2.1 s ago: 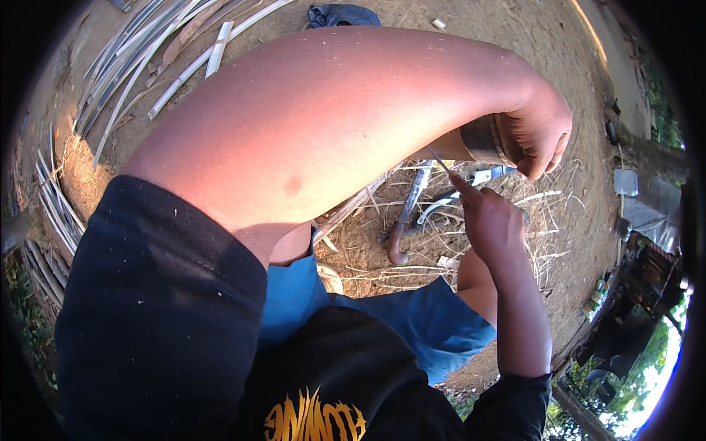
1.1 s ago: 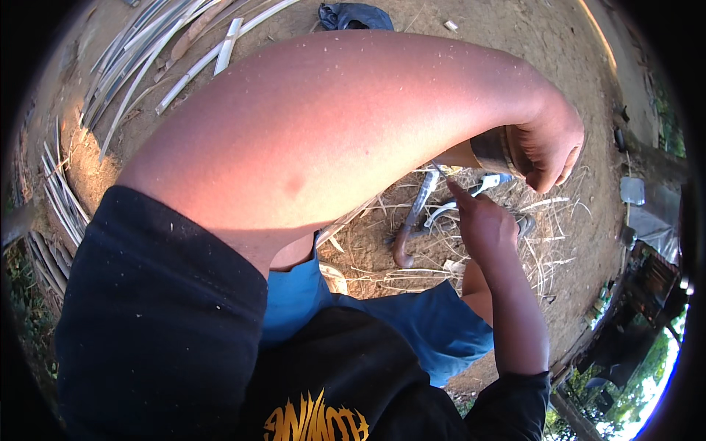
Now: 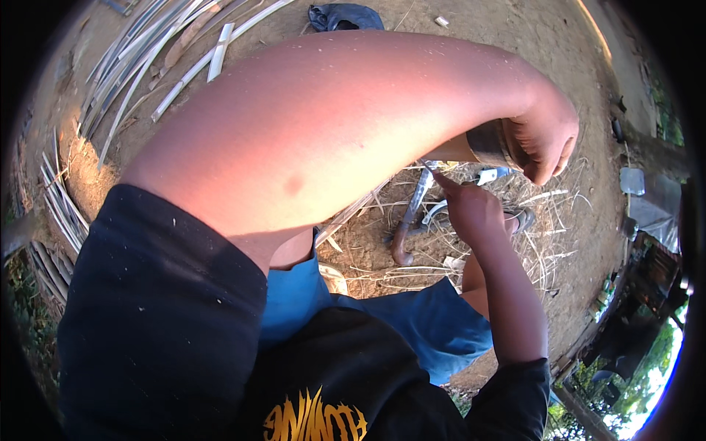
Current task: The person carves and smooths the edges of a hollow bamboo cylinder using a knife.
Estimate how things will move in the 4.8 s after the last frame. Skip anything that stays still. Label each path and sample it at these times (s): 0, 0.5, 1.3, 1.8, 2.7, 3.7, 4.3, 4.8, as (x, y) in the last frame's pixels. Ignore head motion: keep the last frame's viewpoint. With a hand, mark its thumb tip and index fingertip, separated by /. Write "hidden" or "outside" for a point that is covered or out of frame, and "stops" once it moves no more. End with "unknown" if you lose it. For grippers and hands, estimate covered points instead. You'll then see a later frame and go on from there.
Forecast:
hollow bamboo cylinder with cut-out side: (458, 149) (460, 144) hidden hidden (439, 96) (448, 104) (448, 108) (444, 112)
small curved carving knife: (432, 171) (439, 171) hidden hidden (420, 180) (418, 174) (482, 206) (419, 178)
left hand: (527, 175)/(547, 173) (531, 167)/(547, 158) (528, 159)/(521, 142) (536, 151)/(529, 128) (520, 54)/(498, 13) (511, 48)/(488, 29) (517, 56)/(499, 28) (515, 64)/(506, 34)
right hand: (449, 194)/(436, 173) (459, 203)/(449, 180) (430, 204)/(418, 181) (427, 200)/(416, 182) (417, 198)/(415, 188) (410, 183)/(411, 173) (468, 203)/(468, 200) (417, 185)/(414, 182)

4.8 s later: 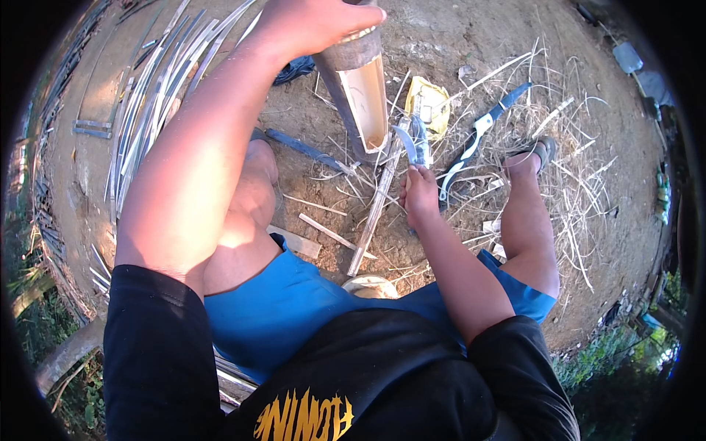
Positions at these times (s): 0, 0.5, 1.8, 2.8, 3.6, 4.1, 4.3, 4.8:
hollow bamboo cylinder with cut-out side: (360, 94) (344, 89) (329, 86) (377, 123) (406, 162) (406, 160) (403, 155) (408, 159)
small curved carving knife: (413, 160) (417, 164) (440, 164) (442, 176) (417, 171) (405, 175) stops
left hand: (380, 9)/outside (349, 5)/outside (301, 7)/outside (430, 79)/(459, 47) (496, 177)/(508, 151) (489, 169)/(506, 153) (488, 160)/(504, 147) (493, 160)/(498, 156)
right hand: (412, 167)/(411, 166) (420, 176)/(416, 176) (431, 165)/(435, 161) (442, 201)/(450, 176) (430, 215)/(428, 178) (420, 208)/(413, 179) (426, 214)/(416, 178) (419, 209)/(410, 174)

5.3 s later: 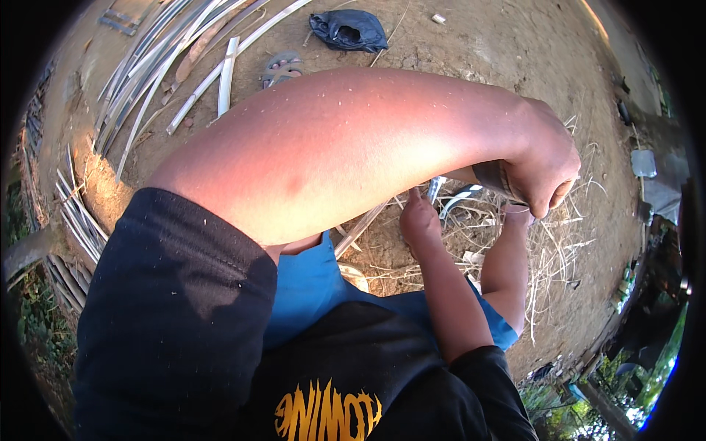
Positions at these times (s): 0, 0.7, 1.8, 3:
hollow bamboo cylinder with cut-out side: (468, 174) (445, 129) (436, 110) (383, 215)
small curved carving knife: (425, 185) (423, 189) (409, 186) (398, 207)
left hand: (531, 208)/(539, 203) (538, 139)/(548, 133) (498, 60)/(505, 47) (343, 244)/(347, 236)
right hand: (410, 211)/(415, 179) (426, 217)/(425, 189) (410, 215)/(413, 193) (401, 230)/(401, 200)

